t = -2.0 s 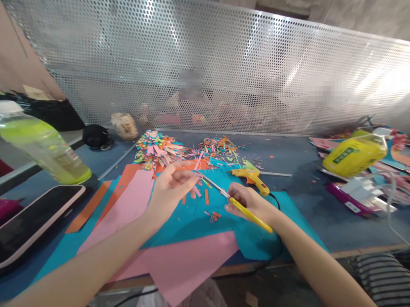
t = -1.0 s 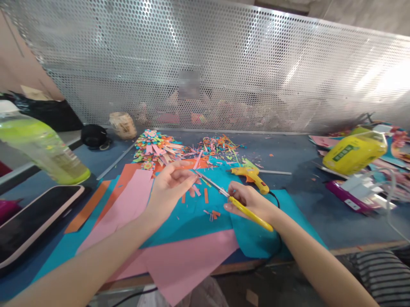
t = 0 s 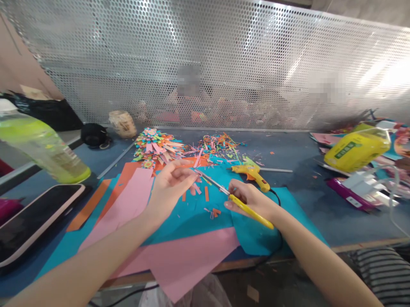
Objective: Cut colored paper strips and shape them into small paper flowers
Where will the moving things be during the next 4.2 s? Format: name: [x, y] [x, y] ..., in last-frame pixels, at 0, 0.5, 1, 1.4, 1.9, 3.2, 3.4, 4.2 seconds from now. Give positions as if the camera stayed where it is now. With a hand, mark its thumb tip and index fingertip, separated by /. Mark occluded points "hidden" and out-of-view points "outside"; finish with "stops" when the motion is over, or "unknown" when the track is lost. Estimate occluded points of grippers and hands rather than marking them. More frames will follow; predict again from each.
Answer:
yellow-handled scissors: [233, 198] [233, 198] [234, 198] [233, 198] [233, 198] [234, 198] [234, 198] [232, 184]
small pink paper strip: [195, 172] [196, 172] [196, 173] [196, 173] [196, 173] [197, 175] [197, 175] [209, 184]
left hand: [196, 174]/[191, 165] [196, 174]/[191, 165] [196, 175]/[191, 165] [195, 175]/[191, 166] [195, 175]/[190, 166] [198, 177]/[192, 168] [197, 177]/[192, 168] [208, 184]/[202, 176]
right hand: [225, 208]/[233, 200] [225, 207]/[233, 200] [225, 207]/[235, 200] [224, 207]/[235, 199] [224, 208]/[233, 199] [224, 207]/[236, 199] [224, 207]/[236, 198] [217, 194]/[230, 185]

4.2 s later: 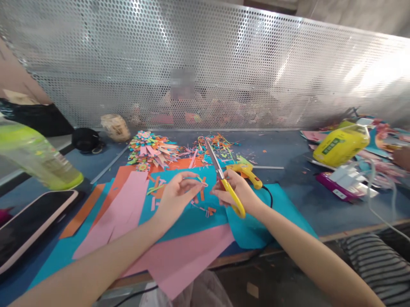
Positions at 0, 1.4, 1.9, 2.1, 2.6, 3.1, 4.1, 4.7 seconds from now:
yellow-handled scissors: [225, 182] [224, 185] [225, 194] [225, 194] [225, 194] [226, 195] [226, 194] [226, 187]
small pink paper strip: [202, 183] [203, 189] [194, 177] stops
left hand: [202, 184]/[196, 176] [203, 187]/[197, 178] [192, 175]/[184, 169] [193, 176]/[185, 170] [193, 176]/[185, 170] [193, 176]/[185, 169] [191, 174]/[182, 166] [193, 177]/[187, 171]
right hand: [211, 193]/[223, 184] [210, 194]/[222, 183] [216, 203]/[224, 194] [216, 204]/[225, 195] [215, 203]/[224, 195] [216, 203]/[225, 195] [217, 202]/[226, 195] [218, 191]/[232, 188]

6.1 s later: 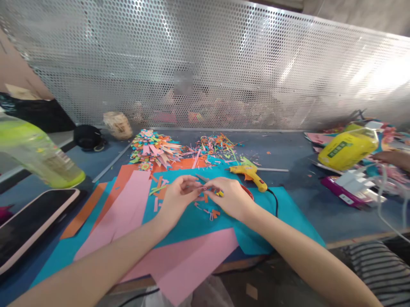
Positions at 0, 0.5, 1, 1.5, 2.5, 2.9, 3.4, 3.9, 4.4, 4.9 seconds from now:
small pink paper strip: [202, 188] [208, 190] [209, 191] [210, 191] [210, 190] [209, 188] [215, 185] [217, 180] [214, 186] [212, 193]
small orange and pink paper flower piece: [215, 214] [215, 214] [215, 214] [215, 214] [215, 214] [215, 214] [215, 214] [210, 203] [206, 192] [209, 194]
left hand: [204, 188]/[196, 180] [207, 194]/[204, 181] [209, 195]/[206, 181] [208, 195]/[206, 181] [209, 194]/[205, 184] [208, 191]/[202, 183] [208, 205]/[211, 183] [208, 213]/[221, 192] [210, 196]/[200, 172] [210, 194]/[202, 174]
right hand: [207, 192]/[203, 190] [213, 191]/[210, 194] [214, 191]/[209, 192] [214, 192]/[210, 192] [215, 190]/[212, 191] [215, 190]/[212, 190] [219, 185]/[217, 186] [223, 180]/[221, 181] [220, 184]/[218, 186] [215, 191]/[214, 193]

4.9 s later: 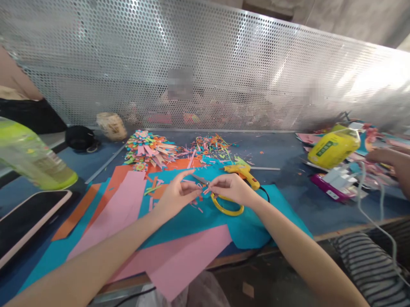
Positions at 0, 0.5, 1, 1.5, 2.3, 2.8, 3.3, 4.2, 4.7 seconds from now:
small pink paper strip: [206, 191] [206, 188] [202, 187] [202, 189] [206, 192] [205, 196] stops
small orange and pink paper flower piece: [203, 192] [203, 190] [200, 190] [200, 192] [204, 194] [205, 197] stops
left hand: [204, 192]/[197, 173] [202, 191]/[193, 171] [200, 190]/[190, 166] [202, 194]/[193, 166] [205, 193]/[196, 166] [205, 197]/[199, 169] [206, 202]/[200, 171] [206, 204]/[207, 183] [206, 201]/[206, 182]
right hand: [209, 189]/[208, 191] [211, 186]/[209, 187] [209, 196]/[208, 199] [209, 194]/[203, 178] [208, 196]/[210, 190] [208, 199]/[211, 192] [208, 200]/[209, 196] stops

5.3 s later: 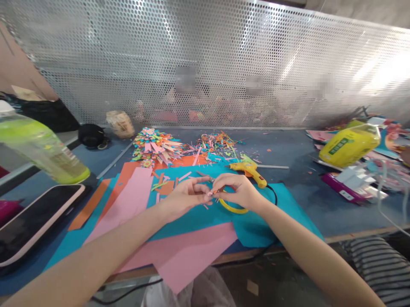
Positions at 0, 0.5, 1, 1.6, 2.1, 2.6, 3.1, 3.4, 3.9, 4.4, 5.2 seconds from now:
small pink paper strip: [211, 194] [211, 190] [213, 192] [213, 194] [215, 185] [211, 186] [212, 189] [211, 191] [216, 180] [212, 184] [211, 185]
small orange and pink paper flower piece: [213, 194] [215, 191] [216, 192] [217, 193] [217, 185] [214, 186] [213, 189] [213, 192] [218, 181] [214, 185] [213, 186]
left hand: [212, 197]/[213, 179] [211, 193]/[209, 179] [212, 196]/[207, 182] [212, 198]/[206, 184] [212, 195]/[208, 175] [210, 190]/[197, 162] [211, 193]/[199, 167] [211, 194]/[198, 164] [205, 187]/[188, 160] [211, 189]/[194, 159] [209, 189]/[195, 161]
right hand: [214, 196]/[211, 194] [213, 191]/[212, 191] [214, 196]/[214, 193] [216, 195]/[215, 194] [218, 190]/[215, 187] [215, 191]/[212, 184] [215, 194]/[209, 189] [215, 194]/[210, 193] [219, 182]/[217, 183] [216, 187]/[214, 184] [214, 190]/[213, 185]

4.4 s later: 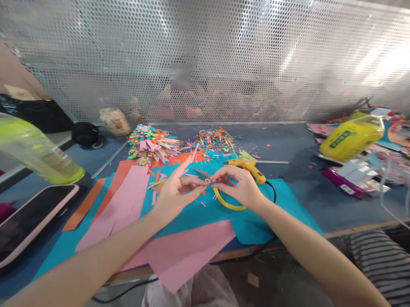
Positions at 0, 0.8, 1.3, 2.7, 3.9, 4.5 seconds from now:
left hand: [207, 186]/[190, 156] [206, 187]/[191, 158] [205, 189]/[188, 155] [203, 195]/[193, 167] [203, 196]/[201, 169] [194, 182]/[189, 158]
right hand: [212, 184]/[211, 181] [211, 187]/[210, 183] [211, 190]/[209, 183] [211, 194]/[210, 184] [208, 197]/[210, 191] [210, 191]/[211, 182]

